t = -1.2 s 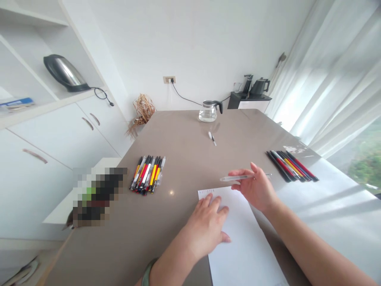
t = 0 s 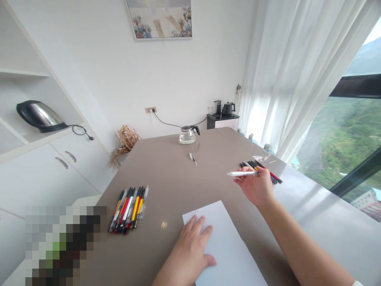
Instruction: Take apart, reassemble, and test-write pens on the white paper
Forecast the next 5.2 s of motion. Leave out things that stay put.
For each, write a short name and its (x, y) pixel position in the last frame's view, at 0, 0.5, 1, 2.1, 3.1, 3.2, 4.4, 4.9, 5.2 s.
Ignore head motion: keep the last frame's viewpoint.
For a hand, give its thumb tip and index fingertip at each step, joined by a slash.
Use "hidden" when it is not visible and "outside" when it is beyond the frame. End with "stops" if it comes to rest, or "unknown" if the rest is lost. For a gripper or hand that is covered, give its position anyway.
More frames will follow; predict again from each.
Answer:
white pen grip section: (146, 192) (146, 192) (146, 192) (145, 195) (207, 189) (207, 186) (186, 214) (188, 215) (191, 215)
clear pen barrel: (142, 210) (142, 210) (142, 210) hidden (199, 212) (204, 215) stops
left hand: (214, 264)/(213, 228) (215, 265)/(213, 228) (215, 266)/(214, 230) (150, 212)/(146, 212) (200, 225)/(199, 222) (195, 221)/(194, 213) (179, 210)/(182, 222) (181, 212)/(185, 224) (187, 216)/(192, 215)
right hand: (257, 167)/(251, 174) (251, 173)/(251, 174) (253, 179)/(252, 179) (229, 184)/(232, 189) (201, 216)/(203, 222) (204, 216)/(206, 224) (208, 217)/(209, 221) (210, 215)/(212, 218) unknown

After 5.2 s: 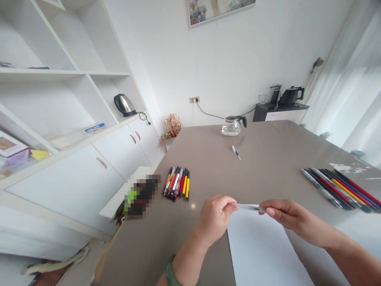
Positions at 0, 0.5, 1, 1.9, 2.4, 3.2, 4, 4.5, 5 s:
white pen grip section: (239, 207) (235, 202) (226, 197) (227, 193) (228, 189) (225, 189) (214, 185) (202, 181) (206, 182)
clear pen barrel: (257, 208) (255, 207) (244, 206) (247, 203) (249, 201) (250, 201) (246, 205) (247, 205) (258, 200)
black ink refill: hidden hidden hidden hidden hidden hidden (230, 194) (221, 190) (223, 192)
left hand: (238, 206)/(241, 206) (231, 198)/(234, 202) (219, 189)/(226, 192) (221, 189)/(222, 187) (221, 188)/(225, 184) (227, 192)/(228, 187) (221, 187)/(221, 190) (209, 182)/(209, 184) (213, 184)/(212, 184)

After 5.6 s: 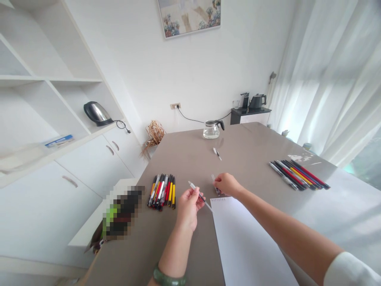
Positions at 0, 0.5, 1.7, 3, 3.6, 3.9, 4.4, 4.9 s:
white pen grip section: (193, 187) (191, 185) (188, 186) (203, 188) (199, 187) (202, 189) (214, 186) (248, 181)
black ink refill: (205, 202) (201, 202) (216, 187) (220, 182) stops
left hand: (199, 188)/(200, 190) (195, 187)/(197, 187) (192, 186)/(192, 186) (209, 192)/(208, 188) (205, 191)/(206, 191) (207, 192)/(209, 192) (219, 199)/(221, 196) (233, 235)/(233, 217)
right hand: (216, 184)/(217, 187) (211, 184)/(213, 186) (227, 195)/(227, 198) (211, 195)/(207, 199) (230, 180)/(229, 184) (229, 181)/(232, 189) (217, 190)/(216, 197) (246, 178)/(250, 182)

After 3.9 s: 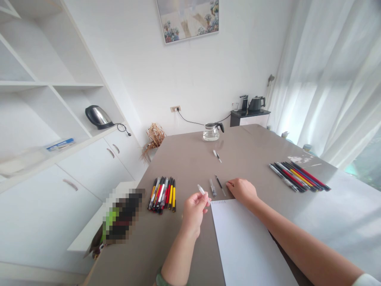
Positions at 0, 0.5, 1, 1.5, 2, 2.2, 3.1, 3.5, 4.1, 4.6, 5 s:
white pen grip section: (202, 191) (214, 189) (248, 183) (248, 183) (248, 183) (248, 183) (245, 181) (244, 179) (208, 197) (211, 200) (210, 200)
left hand: (207, 195)/(209, 195) (219, 202)/(222, 199) (233, 238)/(233, 220) (234, 237)/(233, 219) (235, 235)/(234, 218) (236, 236)/(235, 218) (230, 222)/(229, 210) (229, 218)/(229, 207) (210, 196)/(214, 199) stops
right hand: (229, 183)/(232, 191) (217, 193)/(217, 200) (246, 180)/(250, 184) (255, 189)/(261, 198) (267, 197)/(278, 208) (267, 198)/(277, 208) (248, 185)/(254, 190) (247, 185)/(252, 191) (233, 185)/(234, 189) (229, 184)/(230, 186) (229, 181)/(225, 183)

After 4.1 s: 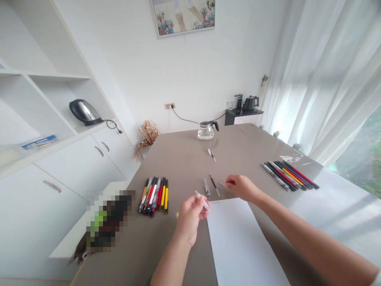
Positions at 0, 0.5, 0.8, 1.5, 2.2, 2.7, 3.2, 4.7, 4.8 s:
white pen grip section: (201, 199) (205, 202) (204, 202) (205, 203) (186, 194) (193, 195) (187, 194) (211, 205) (217, 210)
black ink refill: (214, 185) (214, 185) (214, 185) (215, 181) (206, 207) (201, 201) (197, 199) (211, 191) (217, 193)
left hand: (204, 198)/(208, 201) (206, 199)/(211, 201) (205, 198)/(210, 200) (208, 200)/(211, 201) (185, 190)/(188, 192) (195, 194)/(198, 195) (188, 192)/(189, 192) (218, 211)/(219, 212) (223, 217)/(225, 217)
right hand: (227, 185)/(228, 189) (223, 184)/(224, 187) (223, 181)/(219, 183) (221, 185)/(220, 186) (218, 212)/(216, 214) (209, 204)/(207, 204) (210, 205)/(212, 211) (221, 182)/(217, 181) (224, 179)/(220, 172)

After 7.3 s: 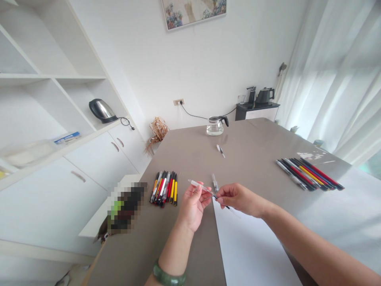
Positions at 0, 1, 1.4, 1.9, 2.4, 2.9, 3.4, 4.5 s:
white pen grip section: (196, 184) (194, 184) (186, 184) (182, 184) (185, 184) (194, 185) (193, 185) (197, 186)
clear pen barrel: (215, 183) (215, 183) (214, 182) (215, 183) (220, 192) (220, 193) (216, 193) (217, 190)
black ink refill: (221, 201) (211, 191) (203, 188) (199, 186) (202, 187) (207, 190) stops
left hand: (201, 187)/(202, 185) (201, 186)/(201, 186) (194, 185)/(194, 185) (190, 184)/(190, 183) (192, 184)/(192, 183) (201, 186)/(201, 186) (202, 187)/(201, 186) (192, 183)/(193, 182)
right hand: (221, 201)/(219, 204) (218, 199)/(221, 209) (217, 183)/(225, 191) (224, 191)/(227, 196) (232, 198)/(232, 202) (226, 197)/(226, 199) (223, 192)/(225, 202) (224, 191)/(224, 192)

